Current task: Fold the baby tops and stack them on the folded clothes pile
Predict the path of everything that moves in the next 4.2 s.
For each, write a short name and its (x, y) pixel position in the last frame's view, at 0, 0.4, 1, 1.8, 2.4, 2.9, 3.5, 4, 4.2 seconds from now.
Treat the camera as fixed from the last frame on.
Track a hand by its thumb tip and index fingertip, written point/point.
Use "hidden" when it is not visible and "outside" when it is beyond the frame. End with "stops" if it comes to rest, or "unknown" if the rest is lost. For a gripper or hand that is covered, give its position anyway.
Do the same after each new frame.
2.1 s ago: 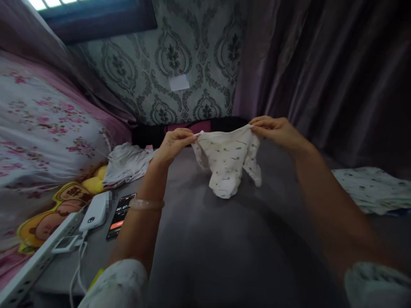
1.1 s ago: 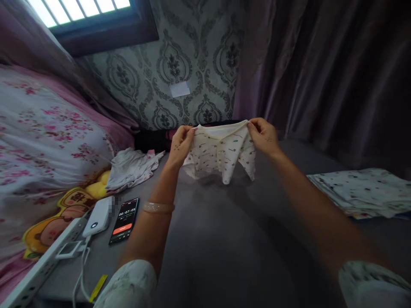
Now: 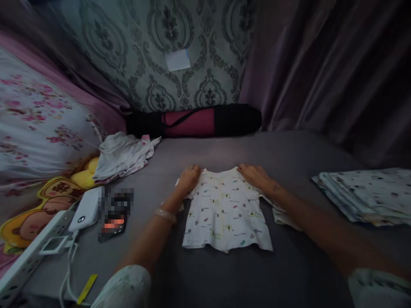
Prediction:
white patterned long-sleeve baby top: (224, 210) (219, 192) (216, 182) (220, 180) (215, 178) stops
left hand: (201, 171)/(199, 173) (200, 159)/(197, 162) (202, 156)/(200, 153) (212, 166)/(205, 159) (239, 167)/(242, 161) (242, 168)/(242, 161) (245, 163)/(244, 158) (249, 165)/(244, 157) (245, 168)/(244, 157)
right hand: (239, 170)/(240, 171) (235, 160)/(236, 160) (230, 155)/(230, 153) (239, 163)/(240, 156) (275, 171)/(268, 165) (285, 168)/(289, 170) (287, 160)/(286, 162) (279, 159)/(280, 156) (244, 162)/(242, 156)

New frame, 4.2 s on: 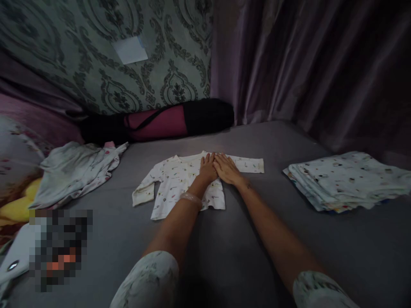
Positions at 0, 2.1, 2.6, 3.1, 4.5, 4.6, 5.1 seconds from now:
left hand: (220, 167)/(219, 156) (116, 184)/(122, 175) (127, 181)/(120, 179) (122, 189)/(122, 181) (103, 184)/(101, 179) (113, 178)/(112, 173) (161, 173)/(162, 166)
right hand: (216, 162)/(215, 155) (176, 165)/(181, 159) (161, 168)/(161, 164) (155, 172)/(161, 163) (115, 182)/(117, 175) (125, 177)/(128, 169) (163, 168)/(168, 159)

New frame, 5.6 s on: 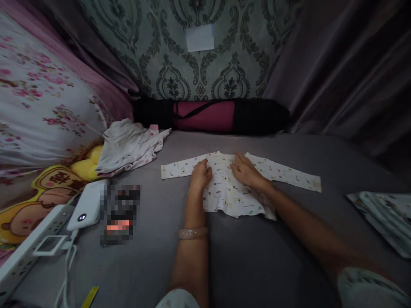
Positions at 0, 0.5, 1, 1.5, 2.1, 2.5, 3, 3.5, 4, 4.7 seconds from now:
left hand: (209, 169)/(208, 161) (216, 175)/(213, 166) (216, 174)/(212, 166) (217, 174)/(212, 166) (204, 190)/(197, 197) (208, 192)/(205, 191) (199, 198)/(205, 189) (249, 208)/(250, 197) (252, 212)/(251, 200) (231, 191)/(232, 190)
right hand: (230, 164)/(233, 154) (240, 159)/(245, 152) (271, 175)/(273, 166) (308, 191)/(306, 186) (266, 205)/(269, 208) (273, 202)/(271, 194) (279, 213)/(269, 204) (244, 184)/(240, 175) (237, 164)/(241, 157) (234, 209)/(236, 192)

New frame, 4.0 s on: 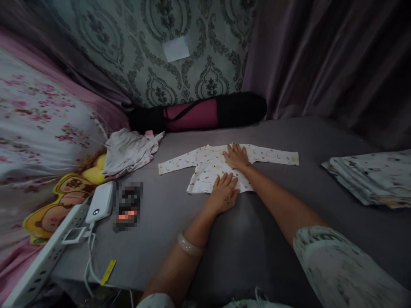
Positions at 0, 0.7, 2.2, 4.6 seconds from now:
left hand: (238, 189)/(238, 180) (218, 174)/(220, 173) (248, 175)/(249, 182) (255, 160)/(251, 146)
right hand: (224, 153)/(229, 146) (223, 189)/(224, 176) (236, 164)/(236, 155) (285, 131)/(285, 128)

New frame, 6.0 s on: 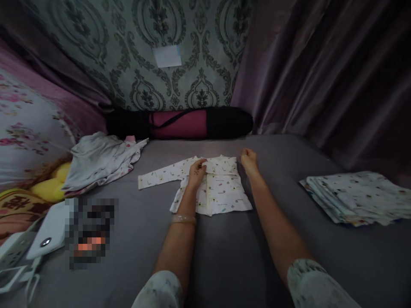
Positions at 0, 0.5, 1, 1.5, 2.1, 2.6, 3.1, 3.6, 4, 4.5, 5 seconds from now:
left hand: (205, 166)/(206, 160) (201, 169)/(203, 160) (202, 169)/(204, 162) (201, 170)/(204, 169) (155, 174)/(149, 176) (146, 179)/(137, 181) (145, 167)/(142, 169) unknown
right hand: (240, 149)/(236, 149) (221, 164)/(229, 158) (218, 164)/(225, 157) (205, 170)/(205, 163) (196, 172)/(200, 162) (195, 172)/(199, 163) (182, 171)/(182, 169) (175, 177)/(180, 163) (197, 156)/(193, 162) (209, 160)/(205, 159) (221, 160)/(218, 155)

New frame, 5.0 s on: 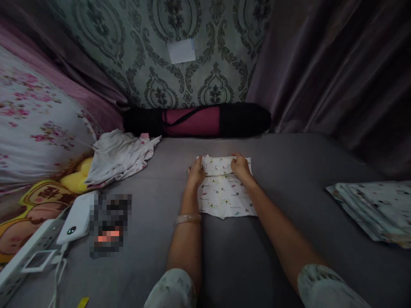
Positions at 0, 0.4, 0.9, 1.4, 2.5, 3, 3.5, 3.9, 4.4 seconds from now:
left hand: (202, 170)/(202, 157) (199, 172)/(202, 158) (215, 165)/(215, 159) (213, 166)/(208, 161) (210, 166)/(203, 161) (205, 164)/(202, 160) (197, 181)/(194, 184) (196, 181)/(193, 183) (192, 182)/(191, 184)
right hand: (235, 160)/(231, 154) (239, 164)/(234, 160) (217, 172)/(216, 161) (219, 171)/(221, 161) (231, 168)/(235, 160) (236, 167)/(244, 161) (208, 177)/(205, 177) (204, 185)/(199, 183) (199, 188)/(197, 183)

